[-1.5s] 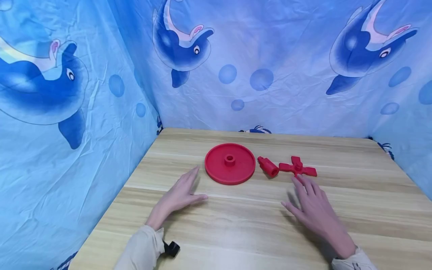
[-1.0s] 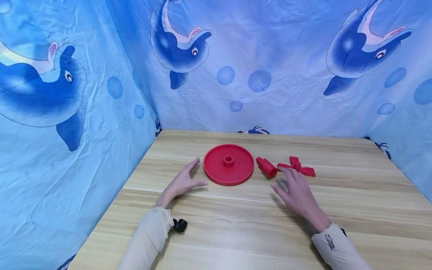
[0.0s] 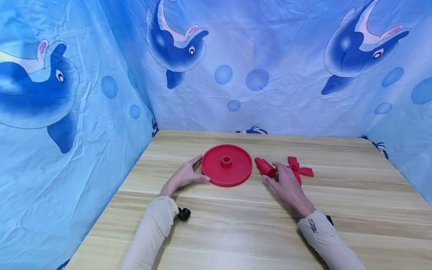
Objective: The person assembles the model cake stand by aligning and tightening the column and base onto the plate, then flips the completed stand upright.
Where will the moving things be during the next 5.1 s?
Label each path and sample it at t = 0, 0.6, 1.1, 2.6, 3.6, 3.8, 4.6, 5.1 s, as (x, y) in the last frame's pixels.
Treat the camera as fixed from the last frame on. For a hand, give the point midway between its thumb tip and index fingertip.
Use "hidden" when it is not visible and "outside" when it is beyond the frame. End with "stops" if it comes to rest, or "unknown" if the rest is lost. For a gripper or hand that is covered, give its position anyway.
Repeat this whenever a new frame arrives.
red cylindrical column: (265, 167) (265, 167) (266, 166) (262, 157) (247, 154) (244, 154) (235, 154) (233, 153)
right hand: (267, 172) (266, 172) (268, 170) (263, 156) (246, 153) (243, 152) (236, 151) (232, 151)

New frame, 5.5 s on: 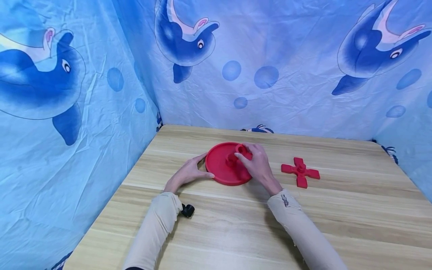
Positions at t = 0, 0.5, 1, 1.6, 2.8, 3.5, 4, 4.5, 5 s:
right hand: (235, 151) (233, 147) (233, 145) (230, 145) stops

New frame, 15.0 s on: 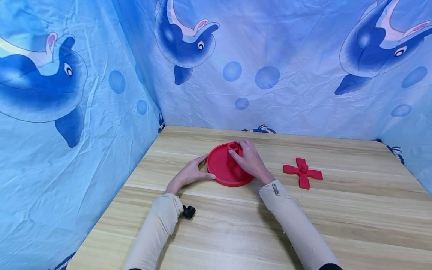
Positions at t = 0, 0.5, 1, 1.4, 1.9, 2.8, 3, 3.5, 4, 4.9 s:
right hand: (229, 147) (229, 147) (229, 146) (229, 147) (229, 147) (229, 147) (229, 147) (244, 150) (267, 152) (303, 161)

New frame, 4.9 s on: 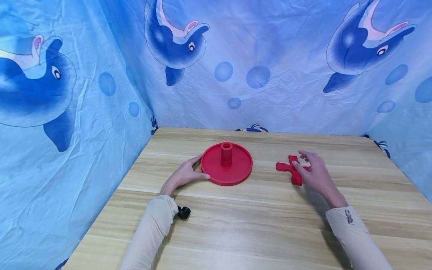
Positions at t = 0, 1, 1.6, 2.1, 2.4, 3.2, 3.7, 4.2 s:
right hand: (295, 158) (308, 169) (308, 171) (308, 172) (309, 173) (308, 173) (307, 171) (305, 167)

